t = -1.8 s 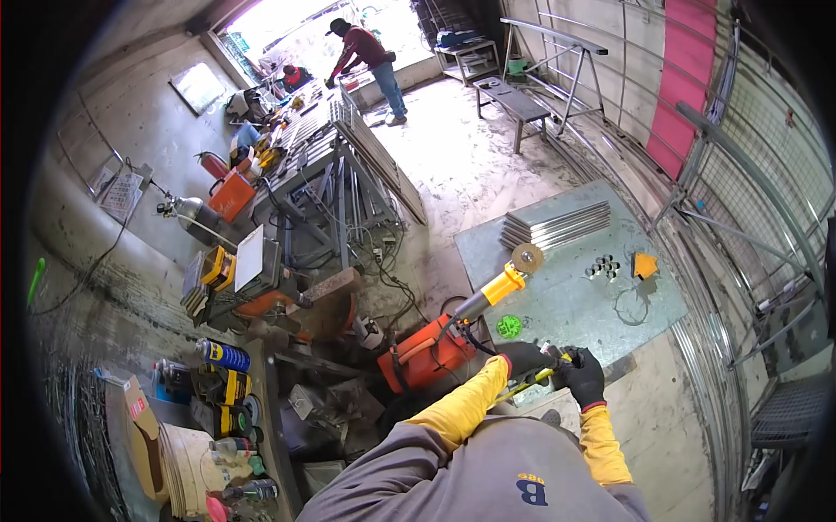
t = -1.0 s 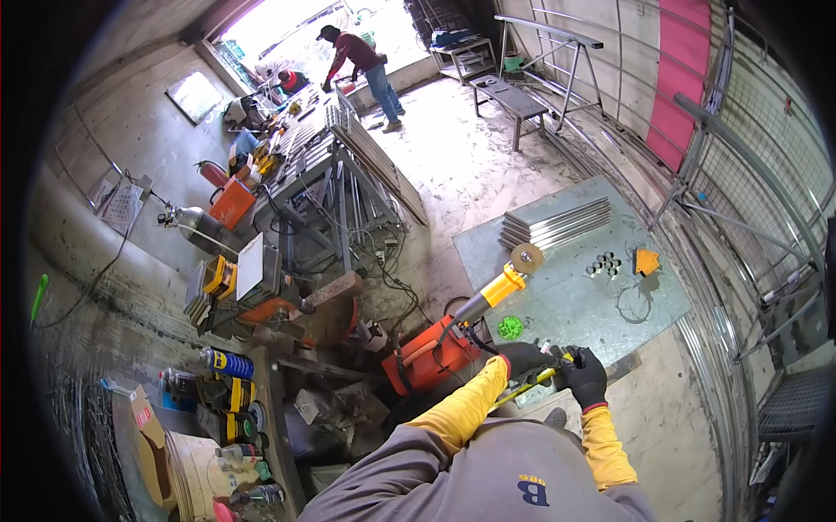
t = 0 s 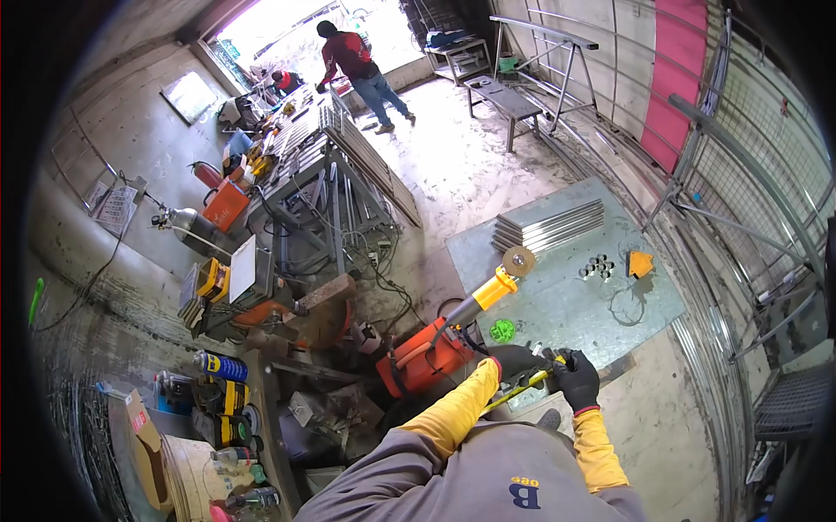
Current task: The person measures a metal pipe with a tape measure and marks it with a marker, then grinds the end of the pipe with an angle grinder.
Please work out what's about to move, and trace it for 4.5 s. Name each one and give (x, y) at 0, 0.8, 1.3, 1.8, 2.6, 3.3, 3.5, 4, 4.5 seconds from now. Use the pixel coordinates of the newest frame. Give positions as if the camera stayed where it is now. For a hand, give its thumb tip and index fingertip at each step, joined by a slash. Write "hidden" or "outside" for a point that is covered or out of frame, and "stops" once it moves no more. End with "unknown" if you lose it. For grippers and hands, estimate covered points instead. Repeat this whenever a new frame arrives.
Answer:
yellow measuring tape strip: (517, 390) (521, 389) (559, 362) (565, 359) (566, 354) (564, 358) (565, 357) (512, 403) (526, 393)
white marker pen: (537, 348) (538, 350) (541, 354) (542, 355) (540, 353) (537, 355) (537, 356) (541, 357) (530, 367)

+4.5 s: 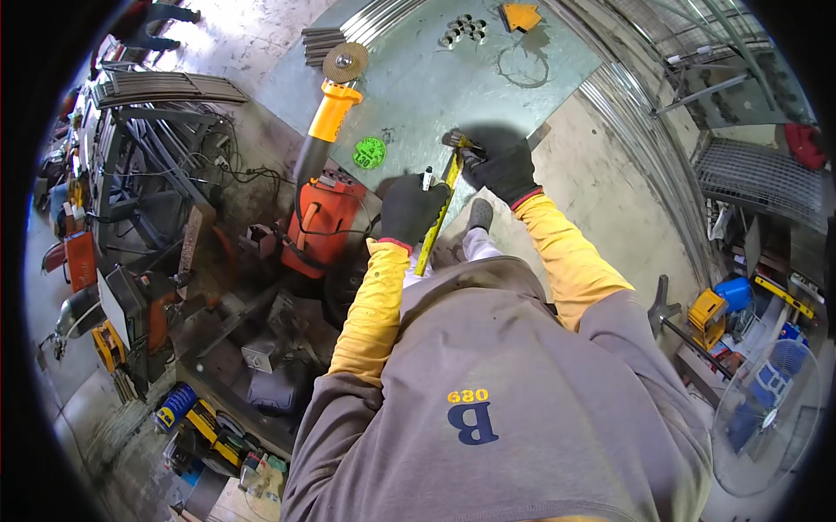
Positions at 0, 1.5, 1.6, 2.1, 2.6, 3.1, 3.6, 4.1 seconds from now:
white marker pen: (427, 179) (430, 179) (429, 180) (430, 179) (430, 176) (404, 182) (394, 154) (417, 121)
left hand: (442, 186)/(430, 197) (443, 186)/(429, 193) (442, 186)/(428, 194) (442, 187)/(429, 196) (445, 190)/(433, 196) (426, 185)/(422, 193) (408, 147)/(416, 138) (434, 124)/(438, 123)

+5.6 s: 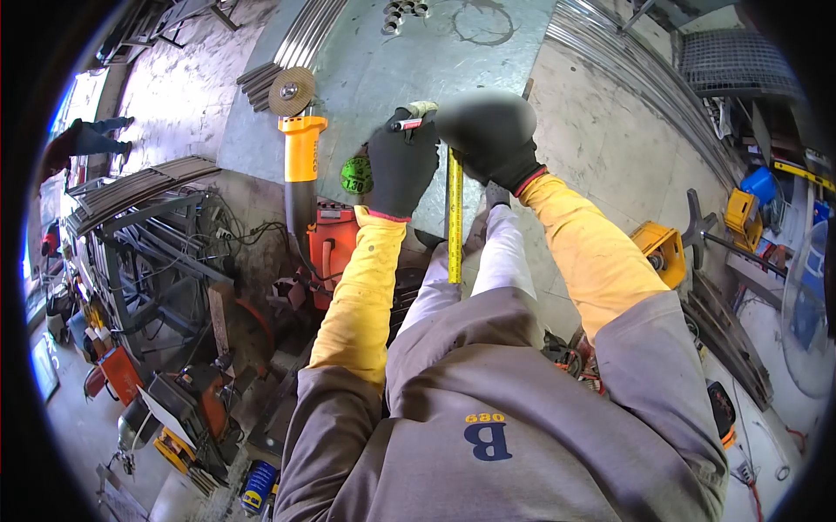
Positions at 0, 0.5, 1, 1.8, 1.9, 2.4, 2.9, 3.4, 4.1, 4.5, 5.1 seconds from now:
white marker pen: (411, 124) (417, 152) (408, 143) (411, 148) (412, 150) (401, 141) (412, 88) (414, 81) (418, 80) stops
left hand: (431, 126)/(437, 119) (435, 138)/(433, 126) (429, 136)/(431, 129) (431, 137)/(430, 126) (433, 138)/(433, 126) (423, 134)/(428, 123) (429, 86)/(425, 103) (434, 82)/(428, 99) (434, 80)/(427, 98) (433, 81)/(425, 100) (441, 79)/(429, 103)

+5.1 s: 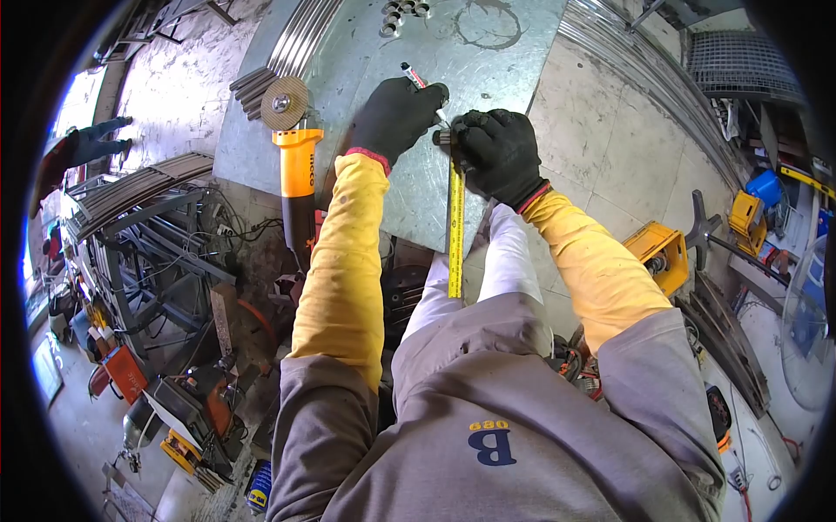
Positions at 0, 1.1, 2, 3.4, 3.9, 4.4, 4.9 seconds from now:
short metal pipe: (443, 137) (463, 146) (605, 127) (637, 108) (606, 102) (392, 36) (304, 47)
yellow measuring tape strip: (456, 227) (435, 183) outside (473, 1) stops
white marker pen: (421, 86) (435, 264) (363, 54) (436, 24) (411, 155) (378, 286) (363, 373)
left hand: (442, 89)/(430, 113) (446, 263)/(431, 260) (363, 61)/(348, 69) (449, 27)/(422, 38) (383, 141)/(423, 124) (401, 285)/(367, 249) (361, 388)/(359, 361)
right hand: (461, 149)/(462, 138) (468, 147)/(474, 118) (608, 146)/(603, 136) (635, 124)/(634, 110) (590, 121)/(590, 112) (384, 71)/(387, 65) (302, 66)/(313, 42)

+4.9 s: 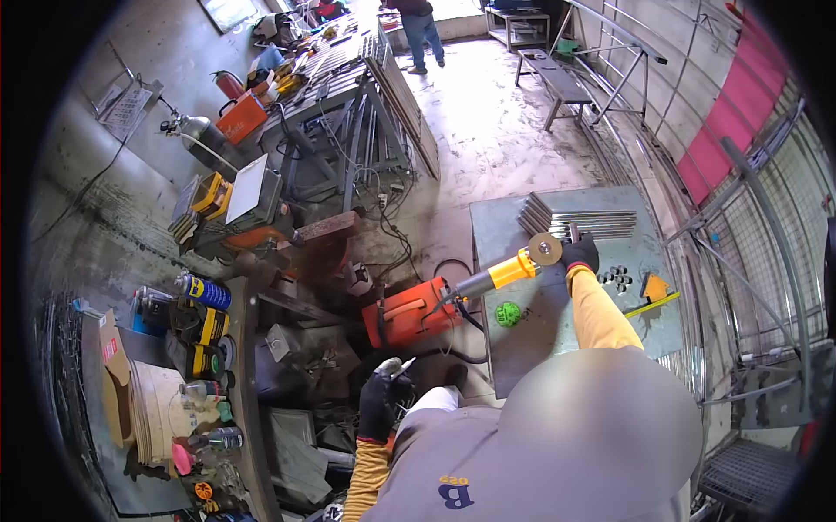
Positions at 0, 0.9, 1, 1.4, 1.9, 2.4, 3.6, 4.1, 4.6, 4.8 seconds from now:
short metal pipe: (573, 235) (598, 330) (602, 335) (601, 343) (597, 343) (612, 355) (541, 361) (547, 360) stops
white marker pen: (401, 371) (523, 351) (534, 353) (526, 338) (532, 344) (566, 353) (588, 282) stops
orange angle grinder: (507, 271) (507, 271) (507, 271) (507, 271) (507, 271) (507, 271) (507, 271) (513, 269) (499, 281) (487, 317)
left hand: (380, 373)/(397, 364) (513, 358)/(524, 352) (519, 353)/(528, 349) (506, 320)/(531, 342) (521, 330)/(533, 341) (552, 348)/(553, 359) (504, 299)/(495, 269) (507, 294)/(499, 255) (496, 303)/(486, 287) (486, 338)/(483, 325)
right hand: (562, 241)/(578, 238) (590, 333)/(583, 328) (591, 341)/(582, 333) (586, 345)/(579, 340) (580, 346)/(576, 339) (593, 355)/(591, 351) (544, 372)/(552, 363) (546, 376)/(561, 358) stops

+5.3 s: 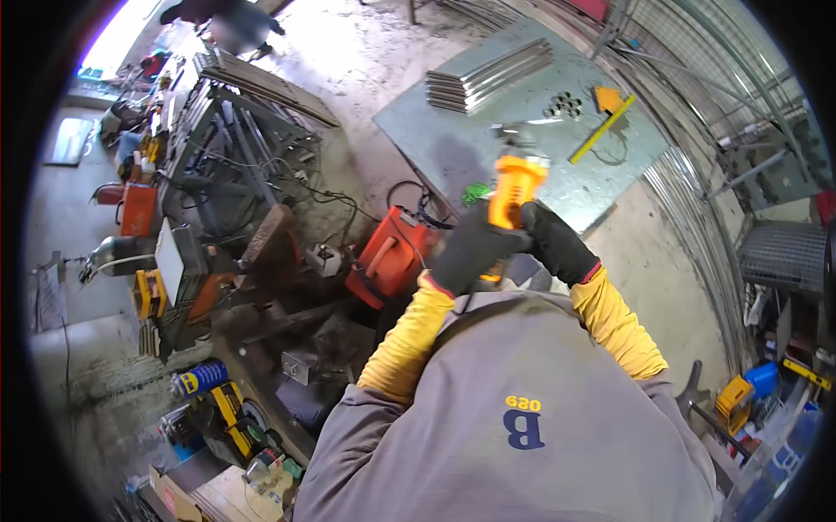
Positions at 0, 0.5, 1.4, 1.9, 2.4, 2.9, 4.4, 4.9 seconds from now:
short metal pipe: (556, 215) (569, 212) (561, 214) (552, 223) (571, 235) stops
orange angle grinder: (511, 196) (625, 222) (649, 275) (589, 314) (569, 308) (559, 302) (562, 301) (562, 310)
left hand: (524, 239)/(519, 212) (580, 291)/(578, 274) (542, 224)/(550, 225) (539, 208)/(547, 192) (568, 222)/(581, 203) (567, 228)/(575, 210) stops
right hand: (519, 211)/(504, 211) (619, 222)/(609, 211) (641, 278)/(631, 271) (581, 315)/(572, 307) (562, 309)/(554, 302) (548, 306)/(543, 296) (551, 303)/(545, 295) (555, 312)/(544, 306)

